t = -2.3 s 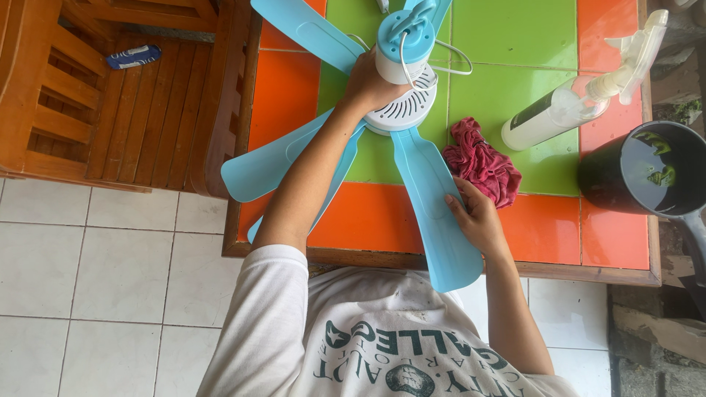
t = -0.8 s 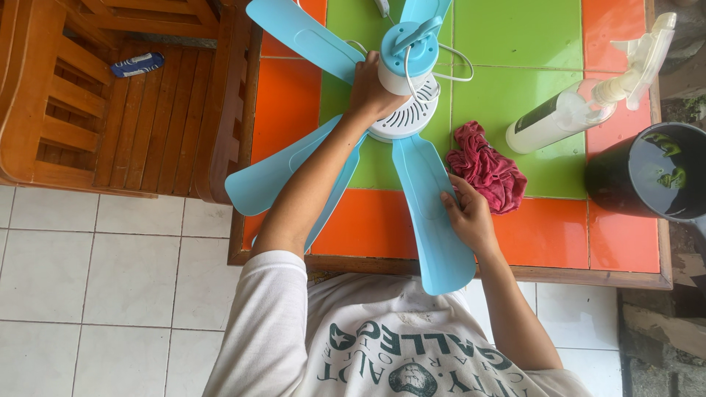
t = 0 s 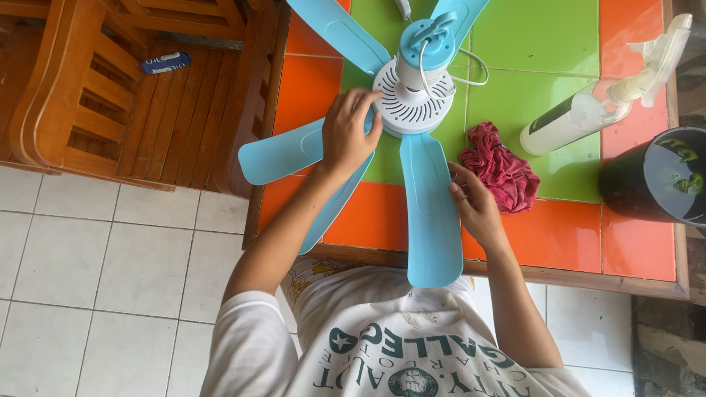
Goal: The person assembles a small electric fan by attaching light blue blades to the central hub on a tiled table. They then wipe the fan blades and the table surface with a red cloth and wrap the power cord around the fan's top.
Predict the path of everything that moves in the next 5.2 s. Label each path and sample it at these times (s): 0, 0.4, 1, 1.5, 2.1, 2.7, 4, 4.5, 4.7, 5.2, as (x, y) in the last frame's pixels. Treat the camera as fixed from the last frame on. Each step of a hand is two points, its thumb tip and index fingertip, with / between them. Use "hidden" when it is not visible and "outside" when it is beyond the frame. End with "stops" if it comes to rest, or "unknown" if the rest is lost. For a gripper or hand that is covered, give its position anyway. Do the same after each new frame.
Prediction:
light blue fan blade: (336, 201) (305, 200) (321, 201) (358, 223) (413, 221) (495, 210) (454, 218) (445, 210) (443, 209) (443, 202)
left hand: (379, 116)/(380, 95) (371, 168)/(365, 148) (360, 178)/(370, 159) (398, 178)/(395, 165) (463, 176)/(473, 154) (423, 99)/(396, 64) (418, 89)/(411, 67) (418, 87)/(404, 60) (420, 87)/(405, 59) (424, 87)/(415, 61)
right hand: (451, 186)/(448, 166) (452, 184)/(449, 163) (450, 185)/(445, 167) (433, 185)/(431, 155) (469, 171)/(460, 150) (516, 158)/(521, 130) (449, 170)/(445, 151) (441, 164)/(437, 147) (441, 167)/(439, 150) (440, 160)/(442, 152)

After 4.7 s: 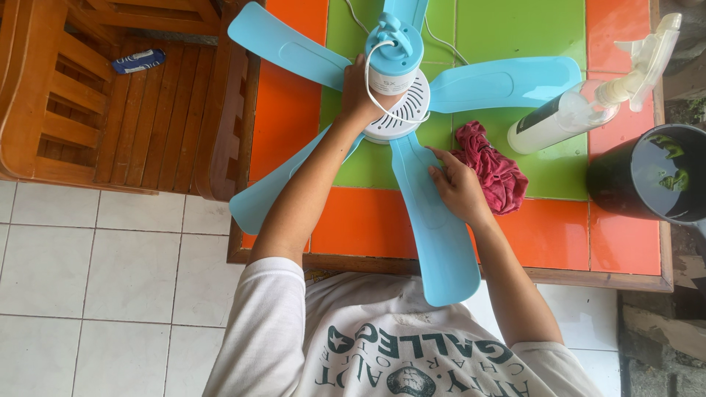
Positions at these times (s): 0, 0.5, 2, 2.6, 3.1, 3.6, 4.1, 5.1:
small blue and white electric fan: (395, 101) (397, 100) (366, 113) (333, 107) (327, 104) (330, 105) (354, 106) (354, 125)
light blue fan blade: (436, 218) (436, 211) (446, 234) (442, 219) (435, 197) (435, 194) (428, 210) (429, 230)
white power cord: (386, 110) (386, 110) (386, 110) (402, 98) (430, 87) (429, 106) (456, 104) (454, 102)
left hand: (406, 88)/(390, 59) (411, 88)/(400, 61) (376, 79)/(379, 71) (332, 66)/(330, 53) (332, 73)/(299, 53) (341, 86)/(292, 58) (363, 88)/(326, 58) (394, 170)/(397, 138)
right hand: (431, 170)/(428, 152) (430, 163)/(432, 154) (469, 157)/(464, 146) (453, 114)/(450, 111) (483, 95)/(471, 74) (436, 118)/(445, 110) (505, 76)/(519, 78) (483, 88)/(480, 99)

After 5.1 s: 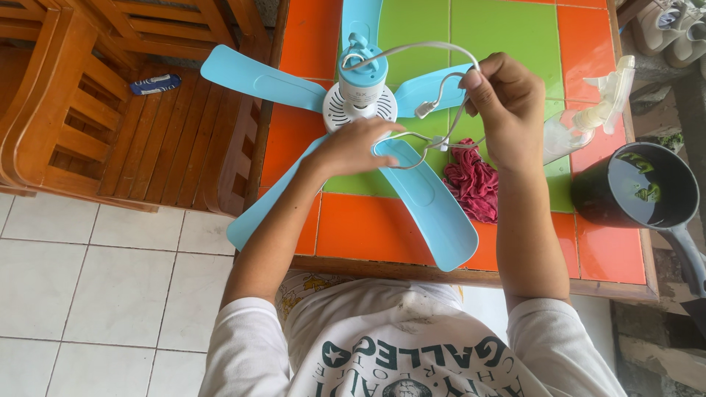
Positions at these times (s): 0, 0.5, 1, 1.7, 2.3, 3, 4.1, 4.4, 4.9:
white power cord: (447, 99) (448, 105) (376, 101) (337, 82) (344, 93) (355, 113) (376, 128) (386, 119) (375, 92)
left hand: (393, 162)/(396, 134) (356, 116)/(363, 123) (302, 93)/(307, 80) (331, 50)/(338, 35) (328, 92)/(339, 77) (351, 88)/(340, 58) (318, 56)/(324, 65) (333, 61)/(320, 57) (339, 64)/(341, 45)
right hand: (471, 74)/(469, 85) (509, 70)/(511, 76) (457, 118)/(463, 90) (342, 57)/(344, 43) outside/(383, 2) (392, 46)/(385, 28) (456, 116)/(455, 107) (464, 65)/(460, 61) (379, 97)/(370, 79)

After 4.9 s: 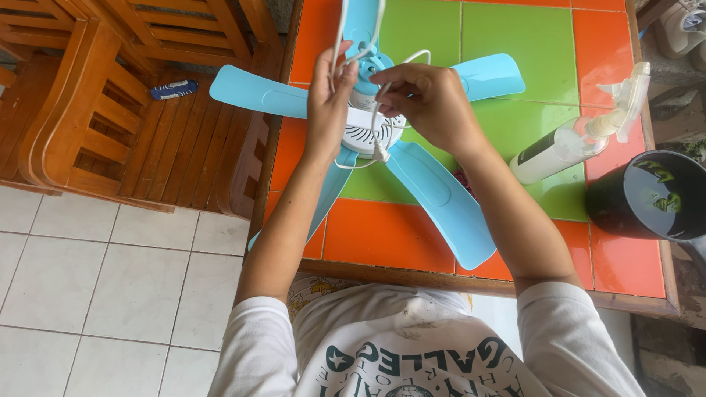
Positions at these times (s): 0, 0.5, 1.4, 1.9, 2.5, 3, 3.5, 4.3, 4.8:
small blue and white electric fan: (367, 119) (367, 119) (367, 119) (367, 119) (375, 105) (371, 110) (366, 122) stops
light blue fan blade: (443, 203) (443, 203) (443, 203) (443, 203) (443, 183) (433, 200) (422, 215) (408, 230) (403, 228)
red cloth: (463, 181) (463, 181) (463, 181) (463, 181) (463, 181) (483, 167) (374, 93) (387, 116) (400, 105)
white power cord: (375, 94) (371, 71) hidden (385, 120) (381, 121) (349, 154) stops
left hand: (346, 65)/(348, 46) (358, 76)/(376, 53) (365, 47)/(367, 46) (339, 64)/(337, 45) (384, 94)/(359, 46) (368, 95)/(364, 53) (370, 102)/(368, 62) (368, 106)/(368, 69) (368, 110)/(370, 73)
right hand: (386, 98)/(376, 80) (377, 58)/(365, 36) (420, 25)/(405, 21) (383, 52)/(373, 44) (433, 94)/(424, 78) (482, 150)/(474, 133) (386, 61)/(371, 48) (374, 60)/(361, 58) (387, 47)/(377, 46)

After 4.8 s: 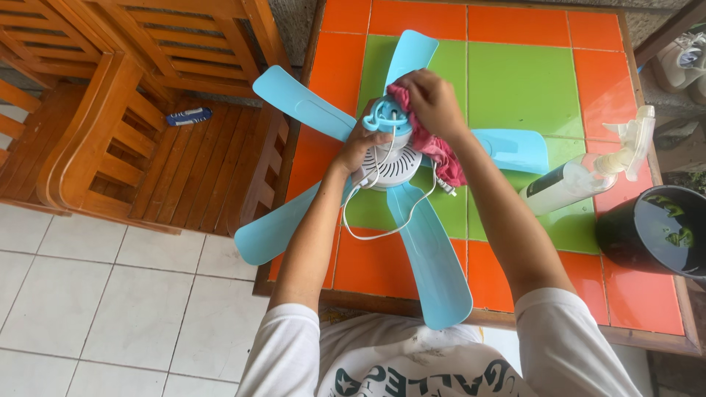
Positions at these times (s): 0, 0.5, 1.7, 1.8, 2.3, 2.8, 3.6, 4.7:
small blue and white electric fan: (388, 154) (387, 150) (390, 143) (390, 144) (390, 147) (396, 135) (395, 133) (391, 148)
red cloth: (432, 141) (442, 154) (456, 123) (478, 126) (485, 106) (354, 149) (391, 150) (423, 131)
left hand: (388, 138)/(389, 103) (390, 135)/(389, 102) (387, 128)/(384, 97) (388, 130)/(384, 97) (391, 138)/(385, 98) (395, 132)/(389, 100) (404, 135)/(390, 96) (408, 146)/(388, 99)
right hand: (407, 80)/(397, 78) (400, 154)/(404, 125) (446, 142)/(438, 120) (475, 140)/(464, 117) (500, 93)/(521, 62) (371, 184)/(343, 177) (395, 168)/(380, 159) (433, 134)/(420, 111)

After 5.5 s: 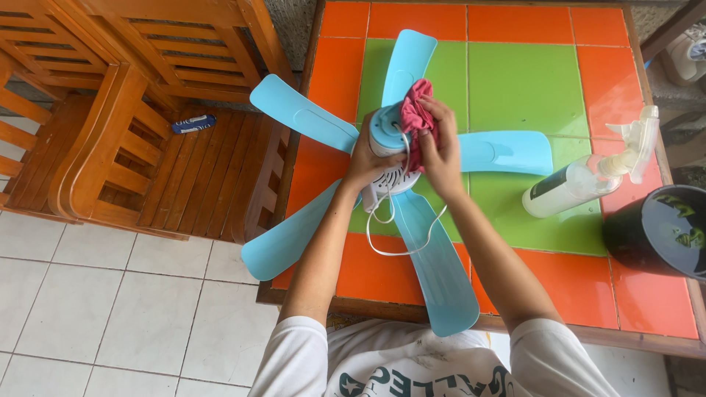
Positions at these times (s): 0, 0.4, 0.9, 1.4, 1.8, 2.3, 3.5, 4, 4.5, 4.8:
small blue and white electric fan: (390, 158) (389, 157) (386, 157) (388, 155) (387, 154) (387, 154) (387, 154) (393, 152) (346, 139) (264, 124)
light blue fan blade: (437, 261) (437, 261) (442, 258) (442, 262) (445, 253) (445, 253) (445, 253) (443, 254) (411, 244) (353, 217)
red cloth: (417, 119) (432, 125) (432, 165) (412, 187) (451, 195) (456, 196) (483, 189) (543, 163) (576, 130) (464, 176)
left hand: (405, 157)/(386, 110) (382, 143)/(379, 105) (385, 145)/(375, 105) (389, 145)/(377, 105) (365, 162)/(359, 145) (331, 172)/(330, 171) (327, 177)/(326, 166) (407, 160)/(375, 101) (344, 128)/(312, 92) (259, 112)/(204, 83)
right hand: (426, 135)/(426, 113) (447, 112)/(456, 88) (402, 154)/(404, 133) (409, 197)/(401, 185) (466, 189)/(458, 177) (475, 190)/(468, 176) (510, 177)/(503, 165) (579, 160)/(584, 143) (619, 113)/(619, 93) (469, 155)/(484, 125)

